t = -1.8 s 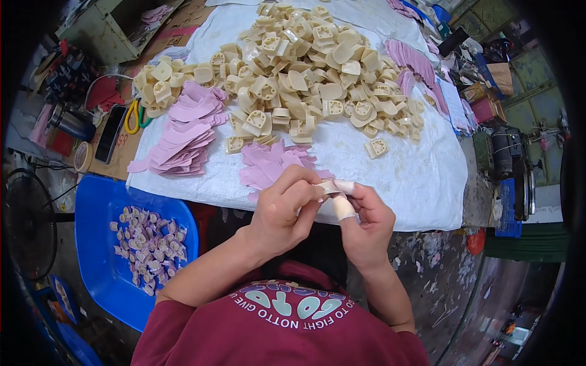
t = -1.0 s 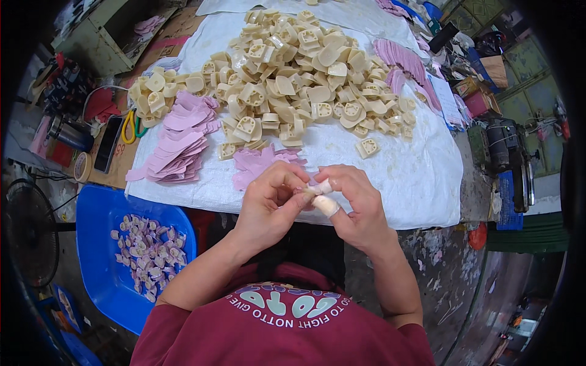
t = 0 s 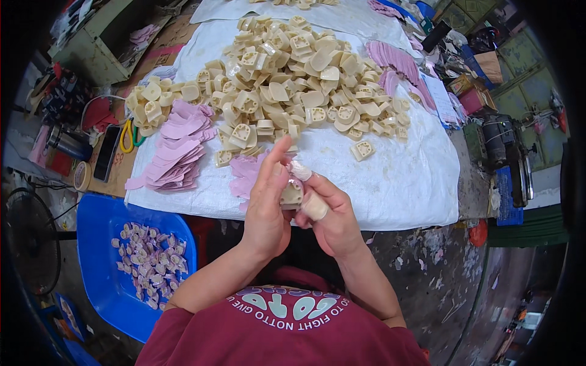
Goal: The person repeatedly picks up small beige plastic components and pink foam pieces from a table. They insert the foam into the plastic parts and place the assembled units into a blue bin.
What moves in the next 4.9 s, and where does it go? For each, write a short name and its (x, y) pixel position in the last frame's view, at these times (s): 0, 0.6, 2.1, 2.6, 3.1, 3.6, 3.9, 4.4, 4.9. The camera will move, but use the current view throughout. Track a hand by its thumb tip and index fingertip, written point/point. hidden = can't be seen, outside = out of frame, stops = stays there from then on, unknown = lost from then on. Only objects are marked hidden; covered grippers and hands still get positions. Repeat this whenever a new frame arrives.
beige plastic heel piece: (291, 194) (288, 193) (309, 210) (303, 200) (309, 198) (306, 185) (301, 188) (309, 187) (201, 216)
pink wrapping strip: (297, 184) hidden hidden (303, 211) (309, 209) (310, 194) (297, 177) (308, 180) hidden
left hand: (276, 167)/(286, 143) (282, 164)/(283, 139) (296, 216)/(324, 177) (300, 218)/(297, 189) (314, 205)/(300, 185) (317, 194)/(295, 180) (311, 195)/(289, 182) (296, 193)/(288, 161) (178, 184)/(202, 197)
right hand: (307, 196)/(295, 169) (289, 187)/(281, 163) (316, 193)/(307, 183) (324, 190)/(314, 184) (330, 180)/(317, 177) (326, 173)/(314, 162) (315, 184)/(307, 164) (312, 194)/(300, 198) (249, 239)/(247, 237)

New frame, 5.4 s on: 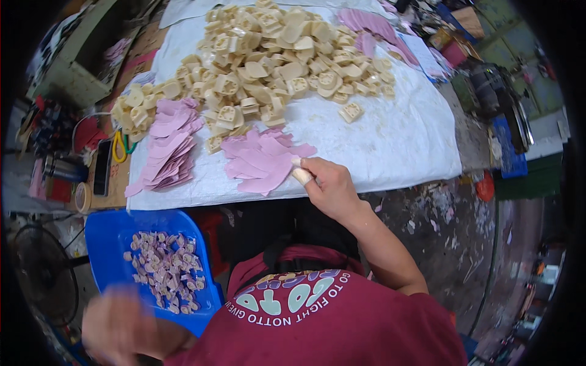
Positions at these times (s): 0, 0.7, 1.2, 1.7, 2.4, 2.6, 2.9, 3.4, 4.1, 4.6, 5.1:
beige plastic heel piece: (350, 113) (350, 113) (350, 113) (350, 113) (346, 112) (358, 112) (263, 172) (312, 122) (281, 171) (285, 164) (288, 163)
pink wrapping strip: hidden hidden hidden hidden (252, 161) (258, 148) (280, 126) (269, 153) (269, 154) (256, 156) (279, 170)
left hand: (166, 332)/(145, 291) outside outside (277, 168)/(291, 178) (253, 156)/(256, 149) (258, 142)/(265, 134) (271, 122)/(275, 112) (266, 140)/(289, 127) (250, 149)/(273, 132) (258, 146)/(283, 130) (268, 164)/(281, 161)
right hand: (299, 173)/(298, 164) (288, 186)/(282, 176) (288, 184)/(278, 176) (288, 184)/(287, 172) (353, 118)/(350, 101) (359, 120)/(361, 103) (266, 200)/(268, 155) (323, 124)/(301, 117) (296, 176)/(300, 163) (300, 170)/(307, 159) (306, 175)/(305, 164)

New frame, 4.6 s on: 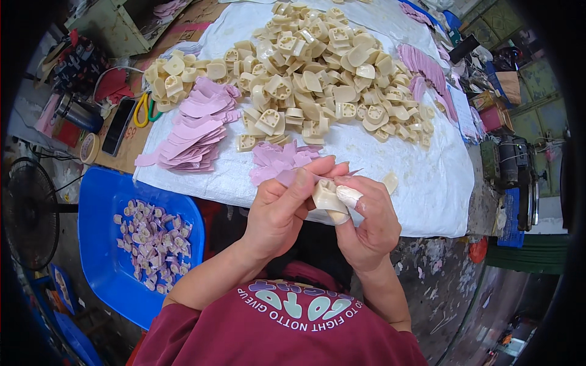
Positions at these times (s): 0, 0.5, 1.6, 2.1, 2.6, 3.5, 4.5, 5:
beige plastic heel piece: (328, 197) (325, 193) (332, 193) (335, 197) (345, 224) (339, 195) (344, 181) (324, 186)
pink wrapping strip: (298, 178) (312, 196) (320, 212) (324, 192) (358, 215) (349, 203) (331, 180) (319, 166)
left hand: (306, 171)/(331, 158) (304, 187)/(316, 185) (321, 188)/(326, 183) (326, 206)/(323, 197) (327, 232)/(337, 228) (329, 200)/(337, 195) (332, 192)/(329, 167) (301, 156)/(311, 135)
right hand: (335, 203)/(349, 198) (337, 208)/(341, 199) (328, 199)/(336, 195) (332, 206)/(341, 195) (369, 220)/(359, 205) (355, 199)/(345, 186) (356, 187)/(361, 180) (329, 195)/(328, 160)

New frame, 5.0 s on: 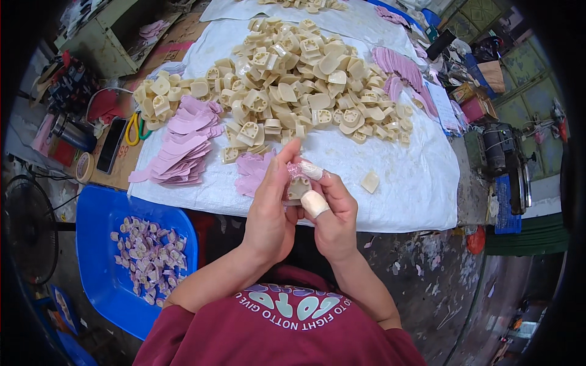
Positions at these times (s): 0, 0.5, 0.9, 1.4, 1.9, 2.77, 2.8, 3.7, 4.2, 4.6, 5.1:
beige plastic heel piece: (299, 188) (300, 194) (300, 190) (299, 185) (303, 179) (303, 202) (304, 204) (299, 184) (291, 179) hidden hidden
pink wrapping strip: (294, 170) (298, 156) (295, 164) (292, 173) (297, 178) (301, 211) (303, 214) (302, 193) (293, 168) hidden hidden
left hand: (275, 162)/(286, 143) (291, 174)/(292, 140) (289, 164)/(295, 138) (284, 175)/(286, 140) (300, 197)/(287, 137) (299, 216)/(297, 188) (301, 216)/(297, 188) (312, 191)/(290, 178) (287, 179)/(281, 154) (275, 195)/(303, 193) (142, 236)/(142, 239)
right hand: (305, 196)/(302, 164) (306, 182)/(292, 167) (293, 189)/(289, 161) (303, 193)/(299, 159) (307, 192)/(299, 156) (321, 193)/(309, 187) (324, 194)/(311, 190) (316, 174)/(307, 167) (311, 186)/(298, 182) (285, 214)/(277, 229) (282, 208)/(283, 197)

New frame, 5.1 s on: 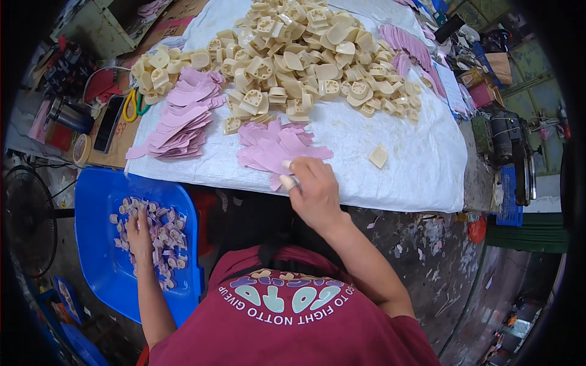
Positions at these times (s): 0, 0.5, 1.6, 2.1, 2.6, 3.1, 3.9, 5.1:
beige plastic heel piece: (378, 156) (378, 156) (379, 168) (305, 167) (310, 158) (305, 174) (314, 166) (319, 169)
pink wrapping strip: hidden (279, 162) (295, 138) (287, 148) (298, 147) (291, 180) (306, 157) (334, 171)
left hand: (141, 213)/(142, 216) (258, 171)/(257, 154) (282, 126)/(297, 122) (268, 135)/(294, 129) (287, 146)/(301, 141) (287, 166)/(297, 168) (304, 163)/(311, 157) (308, 181)/(313, 175)
right hand: (288, 180)/(290, 168) (297, 167)/(295, 161) (377, 173)/(383, 163) (321, 178)/(328, 162) (328, 170)/(332, 159) (320, 182)/(324, 174) (307, 175)/(319, 171) (339, 179)/(327, 159)

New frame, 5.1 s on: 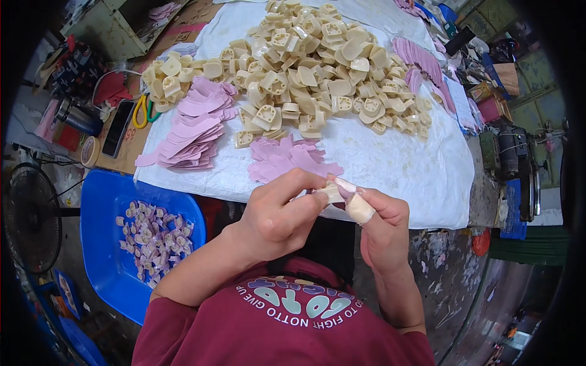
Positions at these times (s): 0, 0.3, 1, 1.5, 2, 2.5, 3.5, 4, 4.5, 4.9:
beige plastic heel piece: (331, 193) (330, 177) (330, 195) (338, 180) (312, 179) (310, 175) (321, 184) (313, 201) (322, 194) (327, 175)
pink wrapping strip: (346, 194) (339, 185) (330, 208) (325, 173) (315, 168) (309, 162) (313, 183) (307, 207) (316, 203) (328, 187)
left hand: (319, 202)/(326, 198) (320, 185)/(325, 181) (331, 195)/(327, 188) (327, 181)/(325, 162) (294, 146)/(315, 138) (307, 147)/(302, 119) (320, 203)/(303, 125) (298, 209)/(330, 173) (313, 206)/(319, 177) (333, 181)/(317, 163)
right hand: (351, 202)/(339, 181) (342, 191)/(337, 175) (341, 197)/(339, 185) (341, 185)/(345, 181) (323, 182)/(317, 153) (315, 174)/(306, 145) (332, 178)/(312, 158) (329, 190)/(318, 189) (341, 183)/(331, 172) (347, 157)/(332, 151)

